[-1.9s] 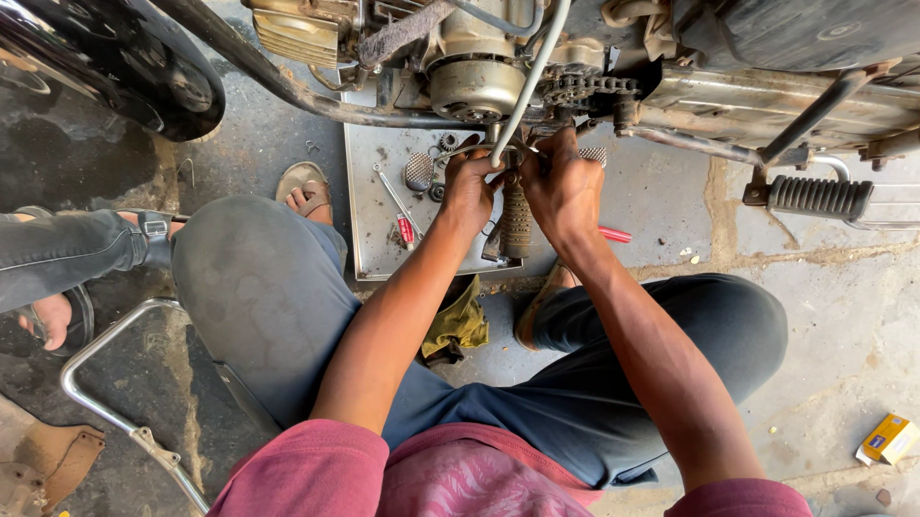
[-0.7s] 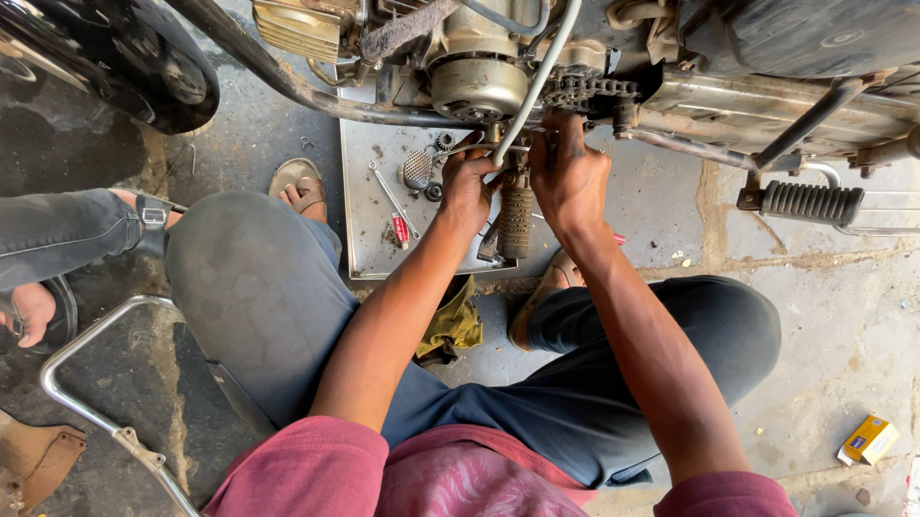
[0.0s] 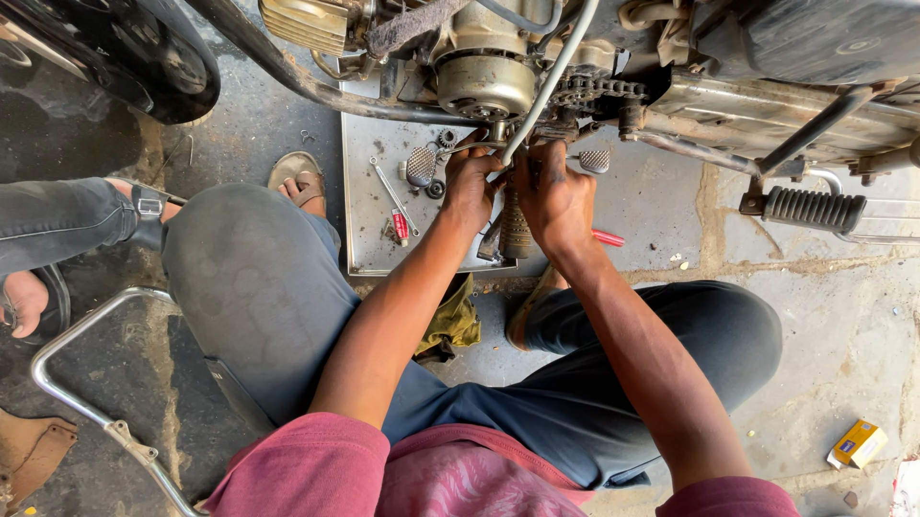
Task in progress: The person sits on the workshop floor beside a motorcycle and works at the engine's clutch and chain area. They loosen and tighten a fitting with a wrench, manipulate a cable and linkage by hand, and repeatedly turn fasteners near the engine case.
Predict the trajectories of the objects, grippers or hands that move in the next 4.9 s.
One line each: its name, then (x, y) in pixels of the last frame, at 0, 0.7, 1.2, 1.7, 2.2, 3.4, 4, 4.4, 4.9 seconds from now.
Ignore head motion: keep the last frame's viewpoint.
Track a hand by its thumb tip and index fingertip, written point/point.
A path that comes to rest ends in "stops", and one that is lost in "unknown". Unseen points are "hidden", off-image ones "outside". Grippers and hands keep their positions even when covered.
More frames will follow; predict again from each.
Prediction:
silver open-ended wrench: (546, 139) hidden hidden hidden hidden (578, 115) (543, 145) (532, 145) hidden
left hand: (499, 162)/(486, 132) (498, 163)/(486, 127) (499, 163)/(486, 129) (501, 163)/(489, 128) (503, 161)/(493, 130) (509, 132)/(494, 121) (499, 160)/(490, 125) stops
right hand: (522, 160)/(535, 156) (531, 140)/(540, 132) (530, 144)/(540, 128) (548, 119)/(563, 94) (550, 132)/(571, 122) (576, 116)/(608, 106) (552, 157)/(545, 143) (537, 159)/(532, 141) (527, 170)/(519, 147)

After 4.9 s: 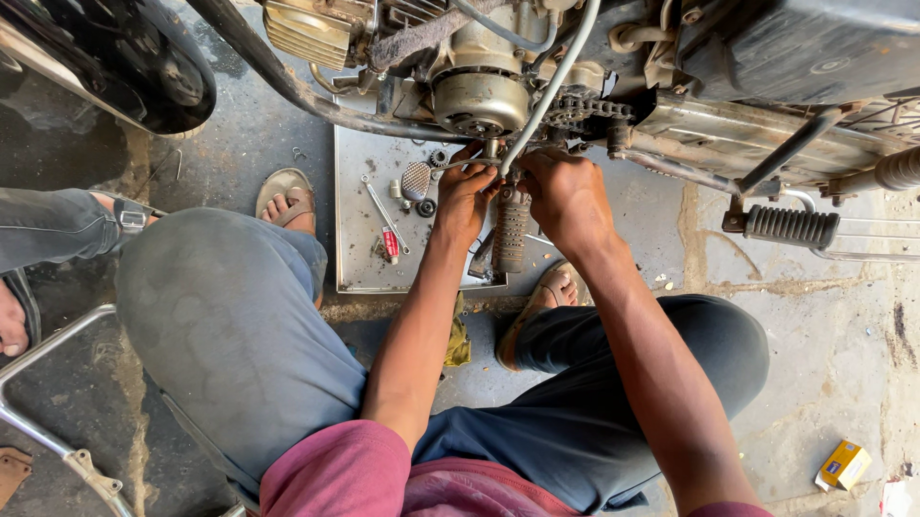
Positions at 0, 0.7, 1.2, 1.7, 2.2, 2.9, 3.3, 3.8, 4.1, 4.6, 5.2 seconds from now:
right hand: (525, 182)/(517, 159) (543, 186)/(519, 159) (541, 133)/(538, 107) (571, 144)/(570, 98) (527, 195)/(536, 180) (525, 193)/(516, 170) (559, 123)/(561, 101) (533, 175)/(539, 164) (533, 177)/(528, 168) (537, 168)/(525, 159) (580, 128)/(582, 93)

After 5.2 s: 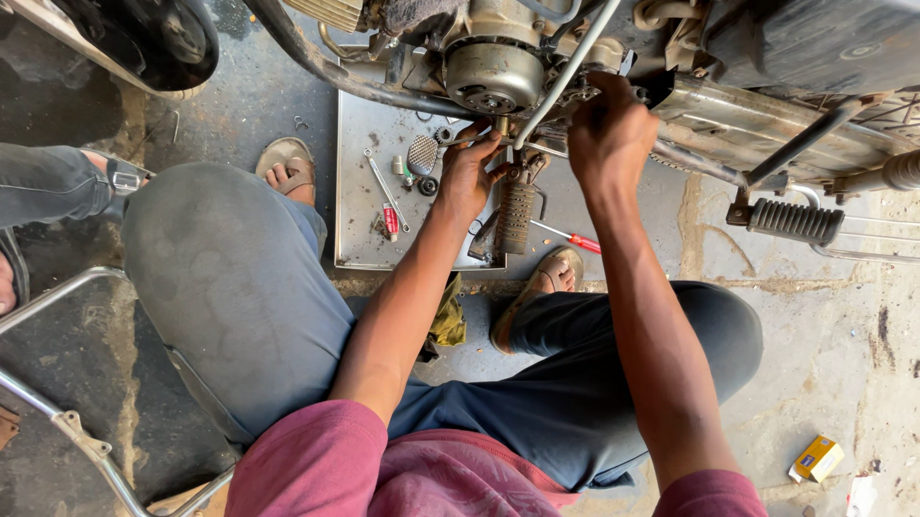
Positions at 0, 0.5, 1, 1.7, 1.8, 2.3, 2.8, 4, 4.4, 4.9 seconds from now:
silver open-ended wrench: hidden hidden hidden hidden hidden (508, 190) (552, 149) (548, 138) hidden hidden
left hand: (496, 135)/(492, 118) (487, 146)/(487, 144) (407, 236)/(395, 222) (412, 244)/(401, 218) (412, 248)/(399, 226) (476, 177)/(486, 162) (483, 158)/(495, 142) (505, 150)/(492, 133) (506, 154)/(495, 137) (501, 151)/(487, 130)
right hand: (592, 108)/(596, 72) (568, 138)/(568, 134) (615, 160)/(622, 158) (617, 184)/(629, 176) (612, 189)/(624, 177) (542, 226)/(535, 199) (592, 160)/(594, 141) (550, 145)/(556, 139) (567, 103)/(575, 92) (565, 130)/(564, 114)

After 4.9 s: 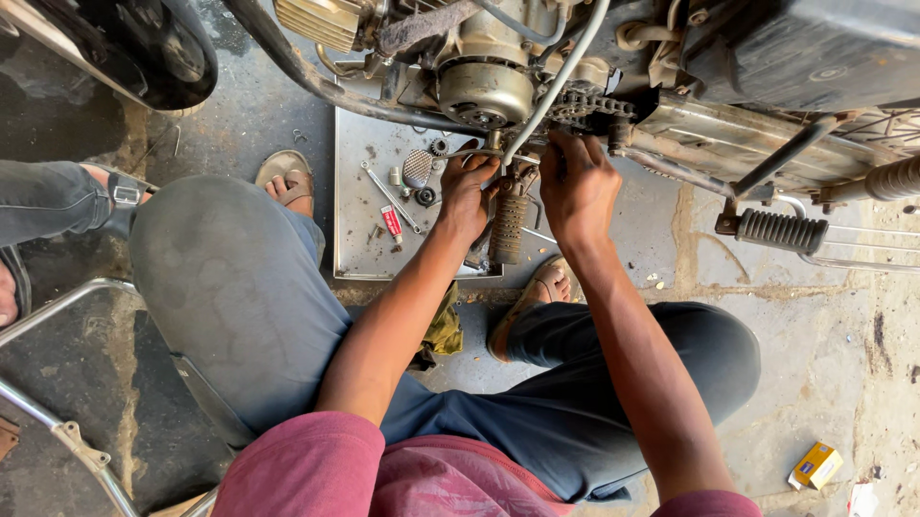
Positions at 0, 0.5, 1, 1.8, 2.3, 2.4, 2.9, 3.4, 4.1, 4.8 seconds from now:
silver open-ended wrench: hidden hidden hidden (596, 165) (558, 155) (546, 164) (557, 163) (545, 159) (540, 155) (544, 122)
left hand: (495, 164)/(481, 144) (496, 161)/(485, 148) (498, 165)/(485, 143) (505, 153)/(489, 132) (503, 154)/(492, 134) (493, 169)/(485, 145) (457, 228)/(452, 192) (407, 207)/(465, 152) (431, 192)/(494, 144) (436, 190)/(499, 139)
right hand: (554, 145)/(553, 131) (525, 177)/(521, 172) (594, 121)/(591, 112) (623, 157)/(629, 155) (567, 166)/(570, 142) (569, 169)/(566, 156) (559, 165)/(568, 154) (541, 173)/(549, 162) (531, 170)/(539, 163) (554, 112)/(563, 100)

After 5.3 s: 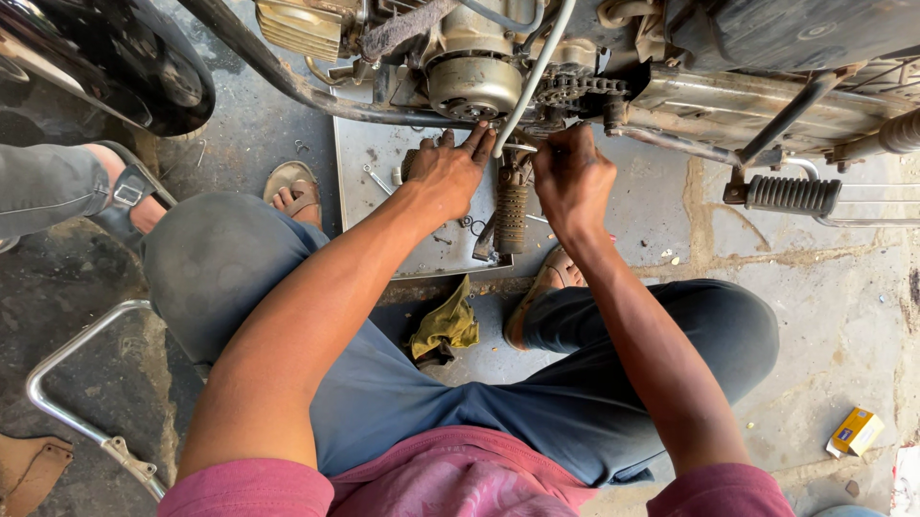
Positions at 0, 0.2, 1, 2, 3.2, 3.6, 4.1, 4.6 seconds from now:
silver open-ended wrench: (540, 139) (540, 142) (531, 147) (536, 115) (528, 122) (542, 122) (552, 145) (549, 142)
left hand: (444, 190)/(492, 131) (439, 189)/(493, 131) (446, 183)/(490, 126) (450, 189)/(484, 138) (453, 189)/(478, 157) (453, 186)/(484, 137) (448, 175)/(489, 120) (454, 178)/(490, 119)
right hand: (550, 144)/(556, 144) (538, 153)/(544, 151) (524, 157)/(536, 157) (558, 96)/(560, 85) (534, 111)/(544, 107) (560, 112)/(564, 107) (528, 149)/(540, 158) (522, 146)/(533, 151)

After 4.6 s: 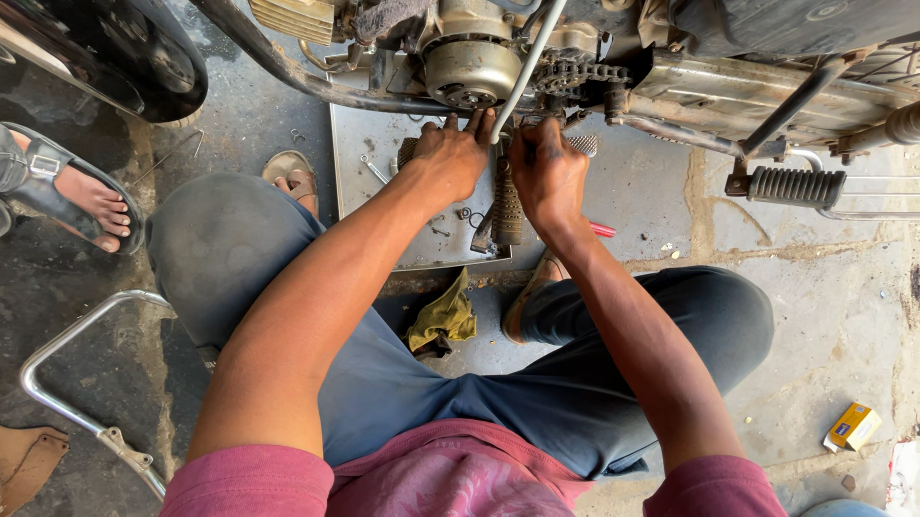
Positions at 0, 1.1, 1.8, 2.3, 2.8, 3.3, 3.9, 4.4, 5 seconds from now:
silver open-ended wrench: (546, 129) (551, 133) (544, 130) (545, 130) (529, 100) (534, 96) (541, 130) (531, 140) (523, 135)
left hand: (450, 168)/(487, 107) (454, 169)/(488, 104) (451, 170)/(488, 104) (455, 170)/(484, 104) (453, 179)/(463, 170) (451, 176)/(481, 143) (450, 173)/(480, 142) (453, 172)/(482, 115) (456, 167)/(481, 104)
right hand: (519, 134)/(531, 139) (524, 145)/(536, 139) (516, 144)/(530, 138) (515, 137)/(530, 128) (518, 101)/(533, 77) (530, 100)/(541, 76) (541, 140)/(540, 126) (541, 145)/(530, 132) (533, 145)/(518, 132)

